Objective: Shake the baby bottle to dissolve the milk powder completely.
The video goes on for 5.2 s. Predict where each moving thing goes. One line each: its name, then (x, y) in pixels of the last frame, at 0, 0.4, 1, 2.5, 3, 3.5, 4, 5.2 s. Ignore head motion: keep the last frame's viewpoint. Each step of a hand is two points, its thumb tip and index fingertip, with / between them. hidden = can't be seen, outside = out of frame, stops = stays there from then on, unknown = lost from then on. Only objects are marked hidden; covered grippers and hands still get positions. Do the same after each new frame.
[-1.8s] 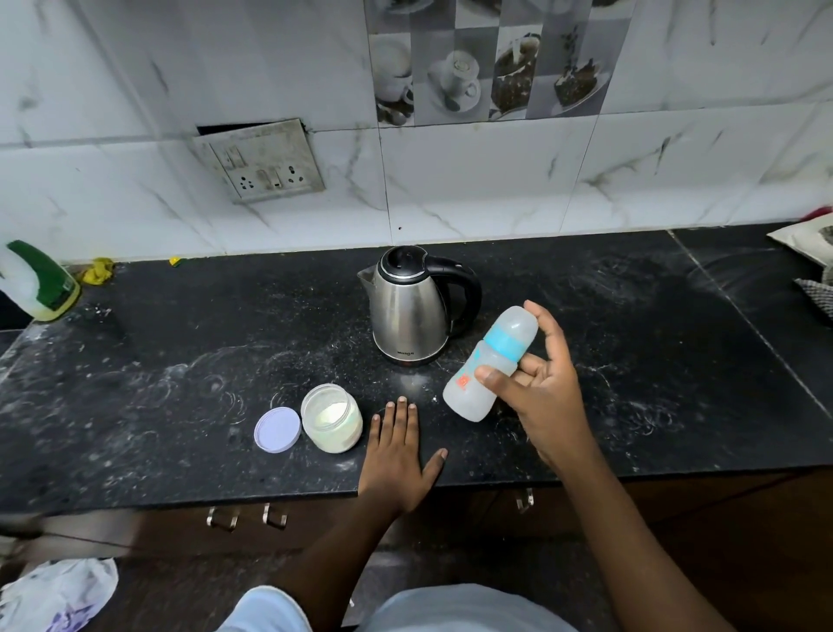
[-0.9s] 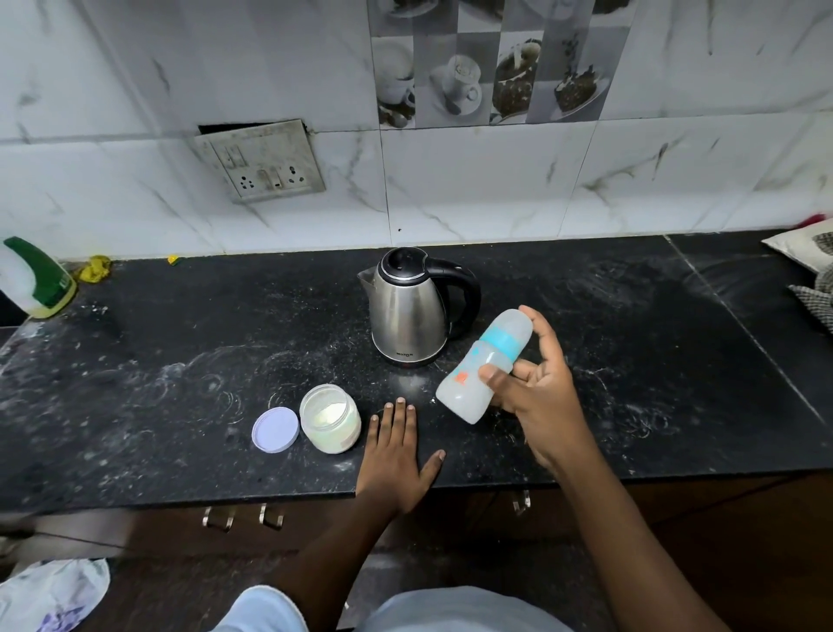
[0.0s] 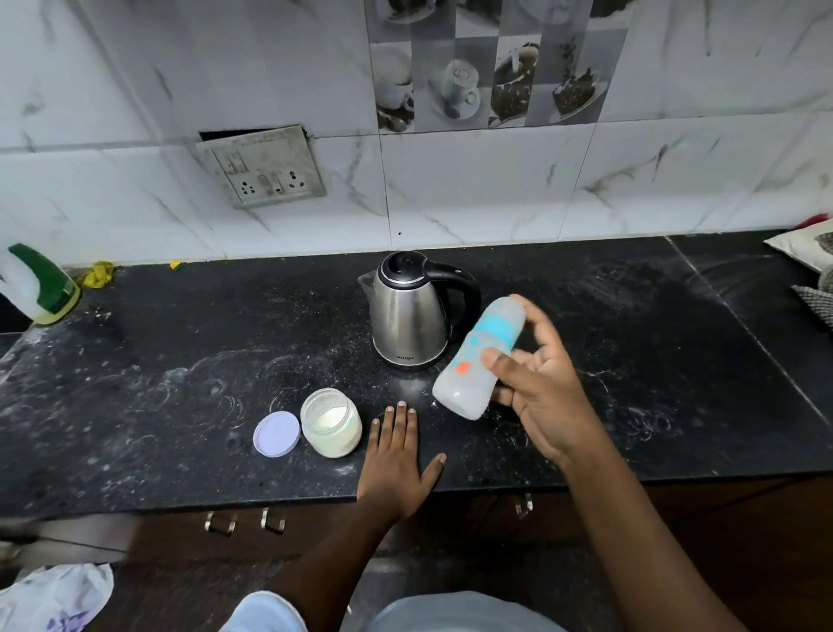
baby bottle with blue collar: (479, 358) (499, 347) (503, 344) (501, 350) (516, 343) (498, 355) (474, 372) (477, 367)
right hand: (489, 350)/(516, 300) (493, 350)/(534, 307) (502, 338)/(541, 303) (503, 348)/(539, 307) (514, 343)/(556, 303) (494, 355)/(539, 309) (473, 373)/(509, 315) (478, 364)/(514, 315)

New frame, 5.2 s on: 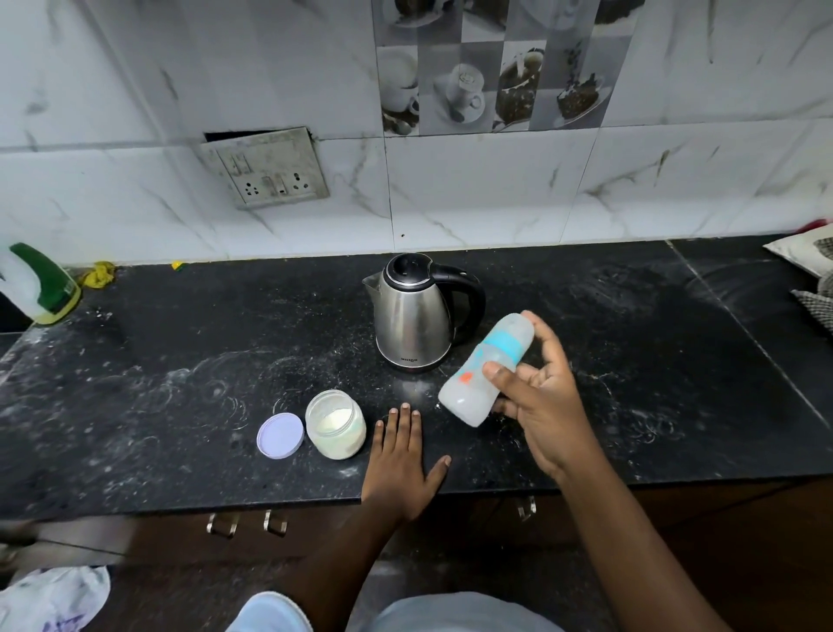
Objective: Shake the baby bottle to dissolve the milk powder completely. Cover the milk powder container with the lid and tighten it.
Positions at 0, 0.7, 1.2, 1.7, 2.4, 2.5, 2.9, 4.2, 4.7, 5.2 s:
baby bottle with blue collar: (485, 369) (485, 372) (507, 358) (465, 397) stops
round lavender lid: (280, 435) (280, 435) (280, 435) (280, 435) (280, 435) (280, 435) (280, 435) (276, 413) (323, 399) (324, 410)
left hand: (447, 456)/(414, 410) (447, 455)/(413, 412) (445, 457)/(413, 410) (444, 457)/(412, 410) (444, 456)/(411, 411) (444, 455)/(411, 410) (447, 465)/(413, 411) (298, 422)/(270, 380) (339, 422)/(307, 411) (341, 436)/(310, 400)
right hand: (487, 366)/(522, 317) (490, 369)/(520, 321) (500, 363)/(562, 319) (451, 415)/(485, 347) (449, 422)/(485, 361) (448, 424)/(487, 359) (468, 412)/(497, 363) (313, 461)/(345, 390) stops

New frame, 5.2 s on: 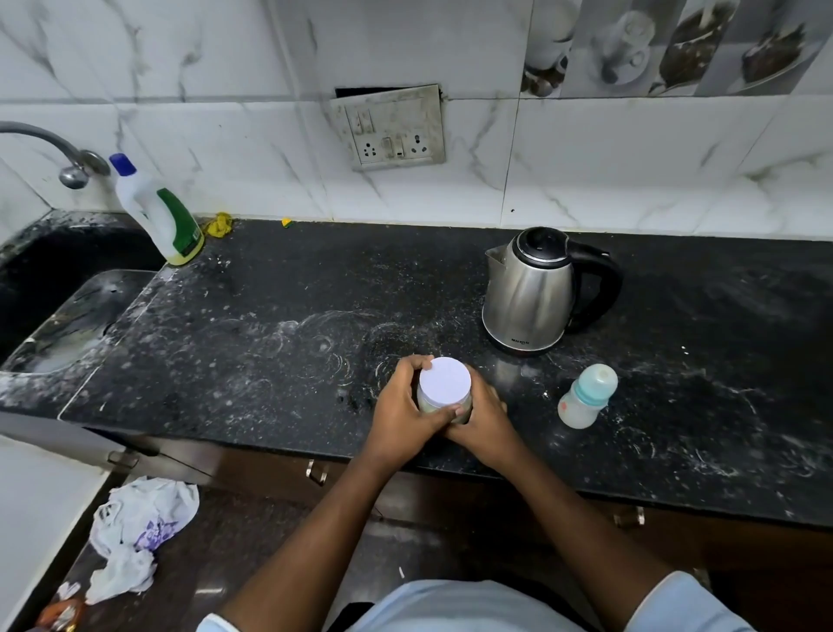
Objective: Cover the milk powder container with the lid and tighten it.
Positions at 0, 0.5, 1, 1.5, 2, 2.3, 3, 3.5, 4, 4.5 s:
left hand: (457, 410)/(430, 368) (457, 418)/(405, 340) (454, 422)/(395, 346) (453, 420)/(431, 375) stops
right hand: (433, 425)/(454, 364) (437, 410)/(444, 331) (435, 410)/(437, 343) (442, 391)/(478, 392) (443, 415)/(440, 348) (457, 384)/(468, 377) (442, 410)/(418, 359) (435, 404)/(420, 356) (428, 408)/(432, 376) (423, 407)/(433, 375)

